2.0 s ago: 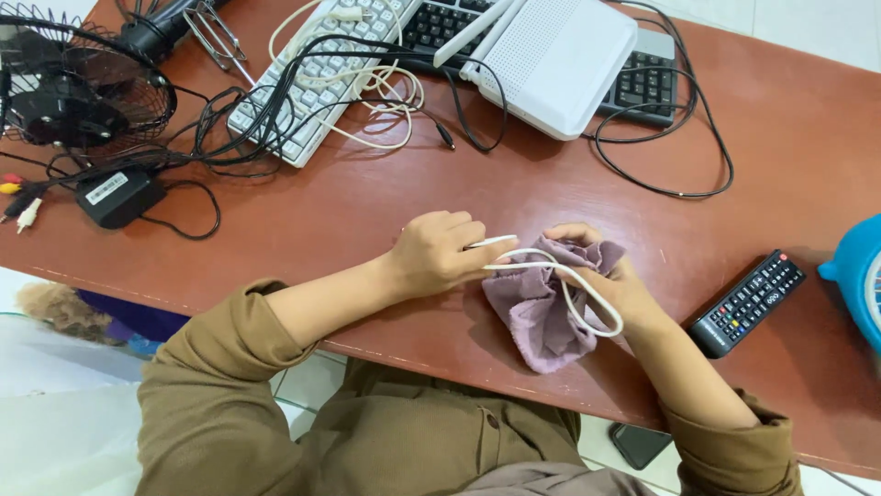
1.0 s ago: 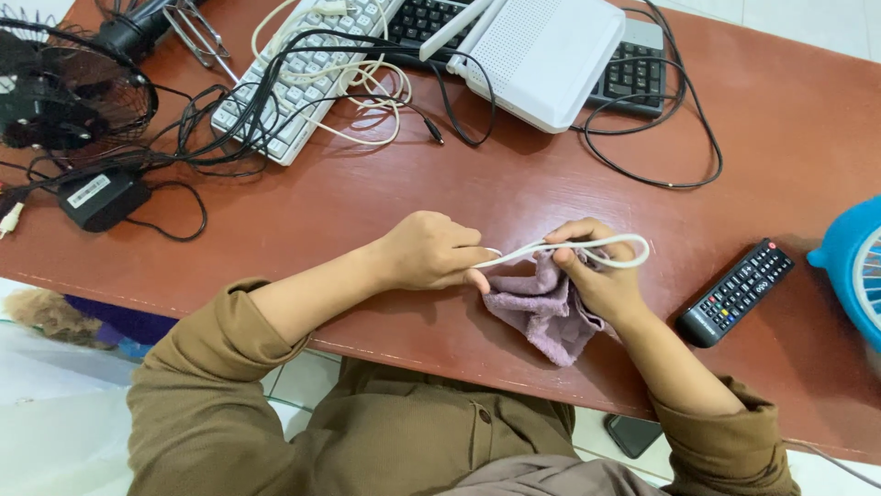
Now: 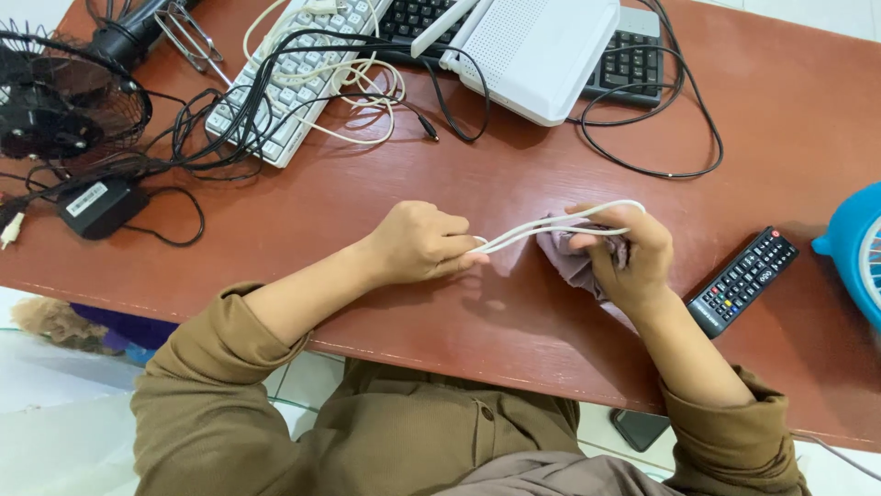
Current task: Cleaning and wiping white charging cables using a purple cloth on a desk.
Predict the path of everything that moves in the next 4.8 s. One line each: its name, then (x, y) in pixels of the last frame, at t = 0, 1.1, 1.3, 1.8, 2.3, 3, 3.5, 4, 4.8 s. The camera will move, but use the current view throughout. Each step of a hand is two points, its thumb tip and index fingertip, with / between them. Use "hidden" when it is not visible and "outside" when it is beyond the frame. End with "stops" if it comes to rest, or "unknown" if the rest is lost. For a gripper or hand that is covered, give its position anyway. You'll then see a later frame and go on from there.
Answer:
white charging cable: (523, 230) (518, 222) (520, 228) (524, 254) (527, 236) (526, 228) (534, 256) (532, 257) (524, 233)
purple cloth: (578, 259) (586, 259) (588, 259) (584, 265) (594, 258) (602, 283) (588, 277) (582, 268) (585, 257)
left hand: (482, 262)/(475, 249) (483, 246)/(472, 237) (485, 262)/(468, 253) (496, 301)/(476, 286) (486, 270)/(487, 255) (487, 261)/(479, 254) (496, 305)/(485, 289) (495, 302)/(476, 288) (488, 264)/(480, 253)
right hand: (583, 230)/(589, 213) (578, 236)/(587, 201) (570, 227)/(581, 197) (567, 221)/(569, 206) (587, 213)/(587, 188) (627, 232)/(603, 186) (593, 218)/(598, 199) (598, 228)/(585, 215) (567, 234)/(603, 191)

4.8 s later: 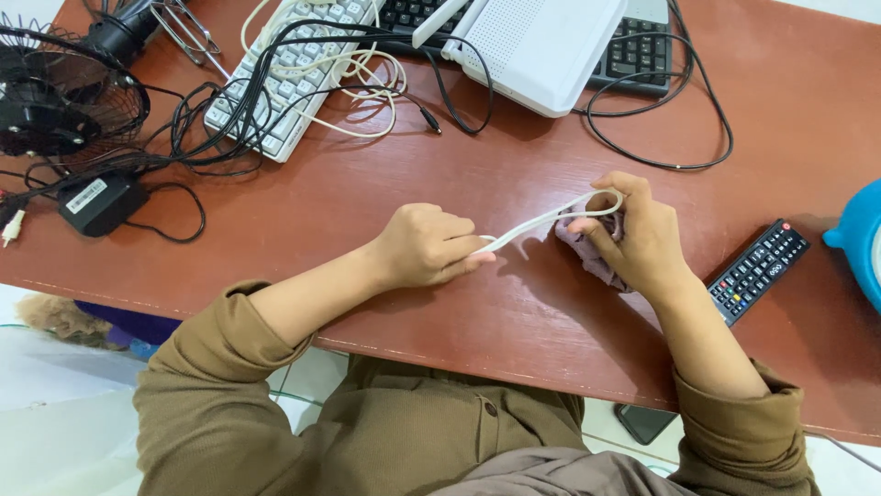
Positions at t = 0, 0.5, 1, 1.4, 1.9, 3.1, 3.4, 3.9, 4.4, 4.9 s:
white charging cable: (526, 226) (524, 216) (513, 220) (522, 227) (519, 211) (510, 197) (521, 258) (484, 249) (497, 244) (513, 196)
purple cloth: (588, 249) (583, 251) (575, 253) (572, 255) (580, 246) (610, 197) (595, 185) (502, 270) (524, 254) (586, 203)
left hand: (489, 258)/(480, 246) (488, 249)/(481, 241) (477, 230)/(469, 252) (487, 266)/(474, 258) (491, 251)/(468, 250) (478, 223)/(460, 232) (492, 271)/(470, 265) (488, 260)/(476, 256) (494, 256)/(483, 247) (481, 215)/(477, 199)
right hand: (569, 227)/(606, 182) (566, 222)/(577, 201) (585, 229)/(575, 228) (571, 216)/(590, 223) (572, 217)/(614, 180) (630, 187)/(634, 172) (640, 188)/(641, 189) (510, 299)/(518, 275) (549, 251)/(524, 217) (611, 210)/(594, 168)

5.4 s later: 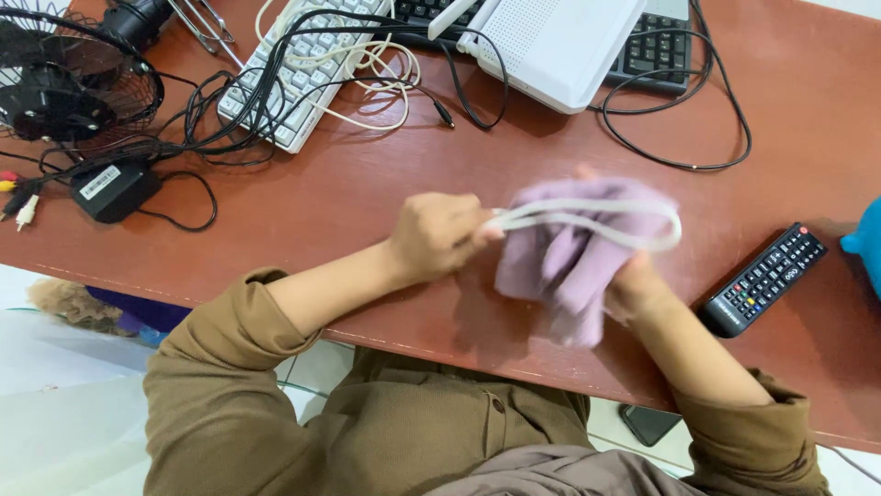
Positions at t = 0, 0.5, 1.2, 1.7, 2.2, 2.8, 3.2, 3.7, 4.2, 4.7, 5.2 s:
white charging cable: (530, 215) (541, 231) (522, 261) (537, 237) (533, 226) (528, 239) (520, 240) (522, 228) (528, 257) (524, 259) (506, 276)
purple cloth: (578, 251) (606, 231) (583, 257) (635, 229) (636, 223) (610, 233) (594, 236) (605, 239) (554, 275) (567, 272) (578, 274)
left hand: (500, 233)/(496, 216) (511, 256)/(499, 242) (512, 283)/(506, 255) (508, 256)/(499, 232) (504, 255)/(498, 236) (507, 266)/(507, 252) (511, 253)/(502, 246) (510, 243)/(500, 231) (511, 277)/(497, 266) (505, 280)/(503, 266) (500, 261)/(510, 231)
right hand: (637, 210)/(610, 170) (622, 215)/(628, 168) (565, 251)/(586, 193) (642, 211)/(670, 165) (653, 201)/(673, 160) (621, 211)/(631, 172) (596, 219)/(604, 182) (604, 223)/(625, 184) (530, 277)/(551, 229) (560, 268)/(583, 219) (560, 261)/(583, 221)

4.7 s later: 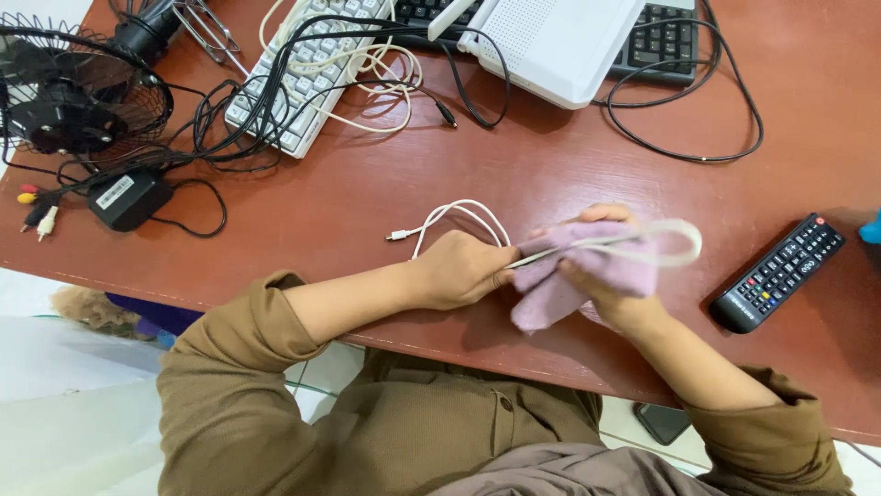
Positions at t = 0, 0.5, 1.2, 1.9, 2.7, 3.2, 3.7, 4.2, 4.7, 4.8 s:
white charging cable: (531, 258) (513, 275) (509, 256) (495, 232) (497, 186) (480, 173) (424, 160) (414, 166) (423, 207) (432, 230)
purple cloth: (575, 270) (588, 272) (548, 323) (570, 291) (611, 261) (631, 261) (651, 280) (641, 285) (663, 261) (668, 261)
left hand: (513, 279)/(511, 265) (506, 260)/(517, 229) (523, 292)/(543, 279) (473, 190)/(487, 211) (398, 91)/(416, 111) (340, 65)/(365, 84) (211, 21)/(246, 44) (195, 25)/(219, 44) (300, 51)/(323, 90) (352, 85)/(369, 123)
right hand: (568, 266)/(591, 215) (569, 259)/(592, 218) (533, 329)/(527, 243) (545, 307)/(548, 247) (591, 278)/(585, 223) (621, 286)/(608, 221) (642, 306)/(628, 243) (634, 312)/(606, 262) (643, 274)/(638, 224) (646, 266)/(645, 216)

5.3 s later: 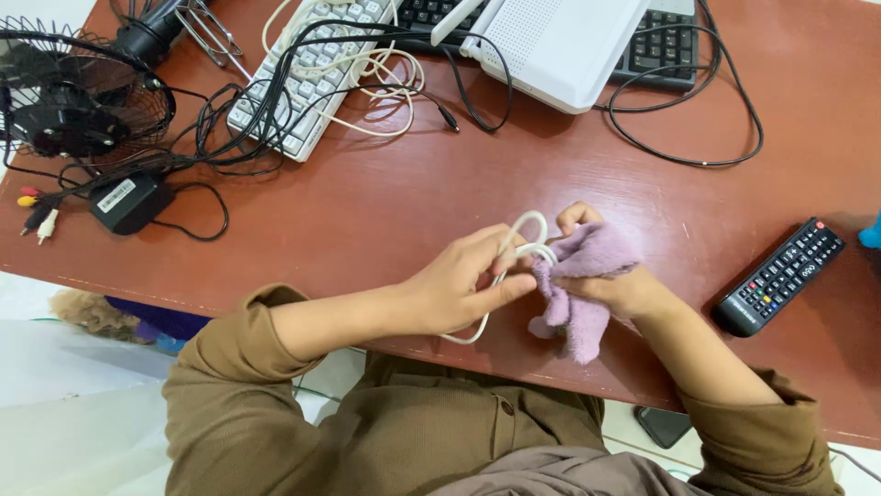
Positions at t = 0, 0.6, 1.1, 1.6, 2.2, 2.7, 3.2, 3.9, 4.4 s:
white charging cable: (512, 258) (500, 202) (443, 180) (296, 179) (363, 242) (357, 271) (275, 268) (159, 232) (141, 241)
purple cloth: (582, 280) (590, 255) (594, 261) (581, 274) stops
left hand: (531, 283)/(498, 271) (498, 193)/(471, 198) (464, 169)/(454, 166) (301, 173)/(341, 116) (379, 261)/(367, 229) (375, 283)/(354, 270) (302, 282)/(286, 260) (147, 228)/(154, 210) (142, 240)/(114, 224)
right hand: (560, 282)/(570, 232) (583, 251)/(556, 205) (587, 273)/(571, 201) (561, 265)/(573, 168) (435, 248)/(416, 189) (389, 305)/(377, 254) (366, 272)/(391, 254) (235, 244)/(255, 226) (250, 237)/(235, 220)

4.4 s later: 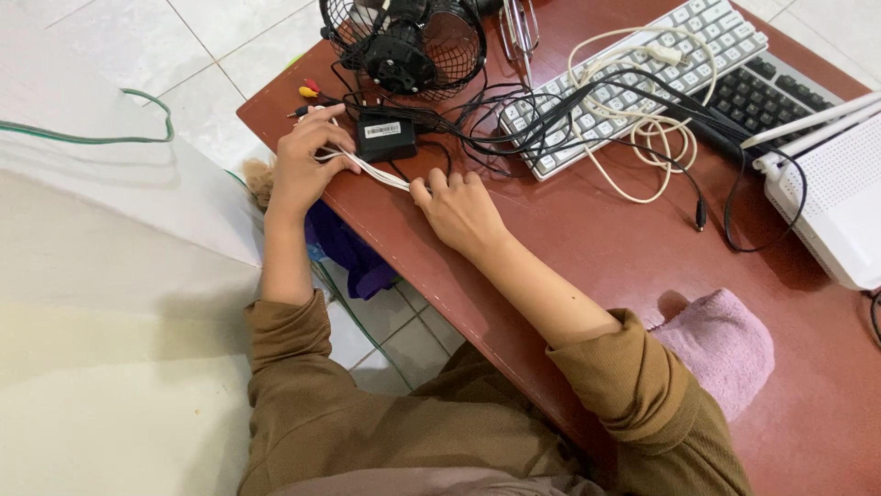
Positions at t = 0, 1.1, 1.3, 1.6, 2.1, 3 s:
purple cloth: (719, 350) (719, 350) (719, 350) (719, 350) (719, 350) (735, 376)
black AV cable with colored plugs: (571, 99) (571, 99) (571, 99) (571, 99) (592, 72) (551, 184)
left hand: (354, 163)/(347, 142) (501, 215)/(512, 141) (596, 196)/(637, 120) (636, 177)/(735, 78) (656, 138)/(682, 99) (564, 275)/(567, 261)
right hand: (428, 202)/(425, 182) (612, 278)/(631, 223) (665, 303)/(687, 253) (666, 325)/(685, 270) (667, 323)/(682, 273) (702, 340)/(684, 273)

